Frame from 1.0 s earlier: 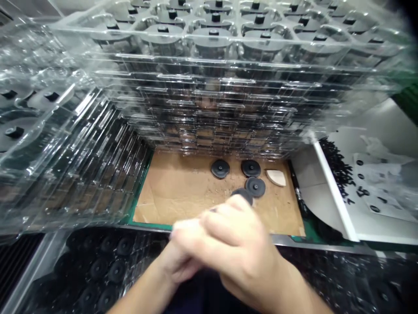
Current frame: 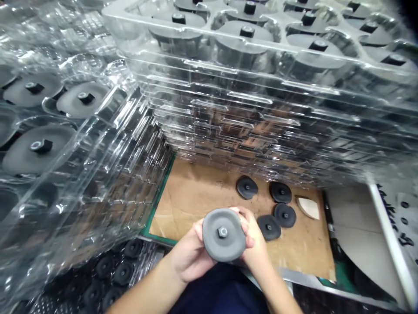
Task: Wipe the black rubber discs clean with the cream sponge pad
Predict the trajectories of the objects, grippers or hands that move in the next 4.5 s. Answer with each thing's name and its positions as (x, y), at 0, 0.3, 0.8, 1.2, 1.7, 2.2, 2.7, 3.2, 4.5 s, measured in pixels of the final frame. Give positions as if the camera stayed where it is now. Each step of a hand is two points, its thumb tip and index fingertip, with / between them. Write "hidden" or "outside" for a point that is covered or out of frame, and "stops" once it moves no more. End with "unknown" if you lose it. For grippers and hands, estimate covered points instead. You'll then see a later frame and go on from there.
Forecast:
black rubber disc: (223, 234) (229, 239) outside hidden hidden outside outside outside hidden
black rubber disc: hidden hidden hidden outside outside outside hidden (289, 295) (191, 245)
cream sponge pad: (240, 226) (231, 222) (219, 216) stops
left hand: (213, 226)/(238, 218) (223, 248)/(213, 193) outside/(222, 268) outside/(253, 287) outside/(319, 293) unknown

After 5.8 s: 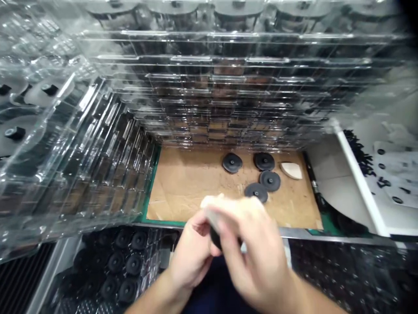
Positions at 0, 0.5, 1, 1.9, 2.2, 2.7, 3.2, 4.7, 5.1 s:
black rubber disc: (216, 235) (211, 237) (207, 238) (183, 215) (190, 220) (199, 224) (215, 226) (214, 236) (208, 229)
cream sponge pad: (212, 210) (216, 221) (183, 213) (211, 216) (188, 236) (191, 208) (235, 243) (217, 253) (249, 252)
right hand: (230, 235)/(213, 220) (229, 229)/(205, 234) (209, 209)/(192, 205) (212, 212)/(209, 206) (189, 227)/(176, 222) (205, 230)/(188, 222) (239, 242)/(224, 237) (240, 267)/(220, 264) (249, 243)/(241, 235)

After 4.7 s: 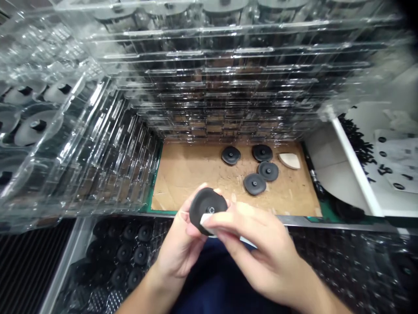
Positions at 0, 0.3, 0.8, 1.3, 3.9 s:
black rubber disc: (208, 211) (204, 206) (211, 222) hidden (200, 231)
cream sponge pad: (210, 222) (246, 232) (205, 211) (206, 205) (196, 208)
left hand: (208, 224)/(206, 190) (189, 208)/(201, 187) (212, 221)/(212, 199) unknown
right hand: (230, 233)/(212, 229) (245, 224)/(238, 218) (209, 219)/(193, 217) (233, 202)/(214, 201) (208, 212)/(190, 217)

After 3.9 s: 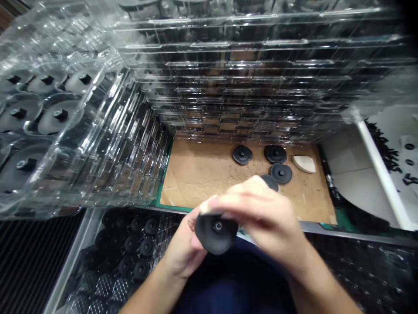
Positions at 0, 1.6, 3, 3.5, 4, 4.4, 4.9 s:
black rubber disc: (216, 230) hidden (202, 241) outside outside hidden hidden
cream sponge pad: (209, 207) (189, 210) (215, 187) stops
right hand: (227, 212)/(208, 216) (211, 203)/(193, 209) (215, 243)/(219, 250) unknown

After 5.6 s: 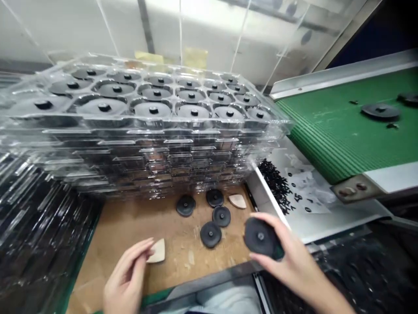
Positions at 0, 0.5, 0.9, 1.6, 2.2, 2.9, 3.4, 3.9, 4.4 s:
black rubber disc: (261, 237) (219, 273) (201, 277) (117, 304) outside outside outside (125, 307) (130, 294)
cream sponge pad: (157, 251) (157, 251) (157, 251) (156, 261) outside outside (131, 305) (176, 265) outside
left hand: (148, 253)/(154, 244) (186, 236)/(195, 232) (195, 311)/(192, 274) outside/(114, 277) outside/(126, 284) outside outside/(160, 304) outside/(130, 278) outside/(130, 271)
right hand: (254, 246)/(254, 217) (209, 289)/(214, 252) (197, 290)/(189, 262) (159, 261)/(158, 251) outside outside (150, 304)/(129, 301) (172, 276)/(169, 258) (118, 310)/(102, 305)

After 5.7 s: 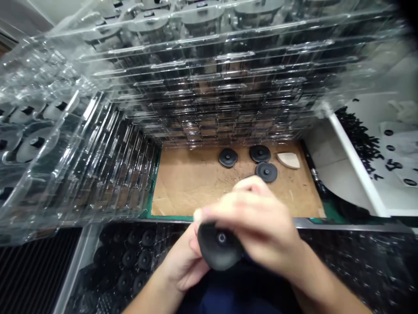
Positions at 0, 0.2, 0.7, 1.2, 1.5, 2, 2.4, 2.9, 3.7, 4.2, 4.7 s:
black rubber disc: (221, 242) (213, 234) (196, 219) (180, 225) (192, 229) (198, 237) (196, 234) (210, 246) (187, 223) (183, 222) (182, 234)
cream sponge pad: (201, 215) (232, 202) (229, 205) (168, 207) (205, 215) (179, 214) (191, 216) (206, 220) (190, 235) (179, 245) (187, 219)
left hand: (217, 239)/(231, 219) (206, 239)/(224, 209) (183, 222)/(200, 200) (187, 228)/(196, 201) (185, 244)/(196, 204) (186, 241)/(208, 215) (189, 240)/(202, 208) (203, 245)/(222, 218) (172, 237)/(187, 201) (181, 229)/(190, 202) (165, 252)/(187, 206)
right hand: (228, 215)/(208, 217) (232, 200)/(224, 186) (231, 206)/(225, 198) (176, 224)/(165, 216) (215, 222)/(201, 211) (198, 215)/(180, 218) (228, 218)/(221, 215) (214, 226)/(198, 227) (221, 216)/(215, 215) (172, 242)/(162, 240) (203, 230)/(187, 225)

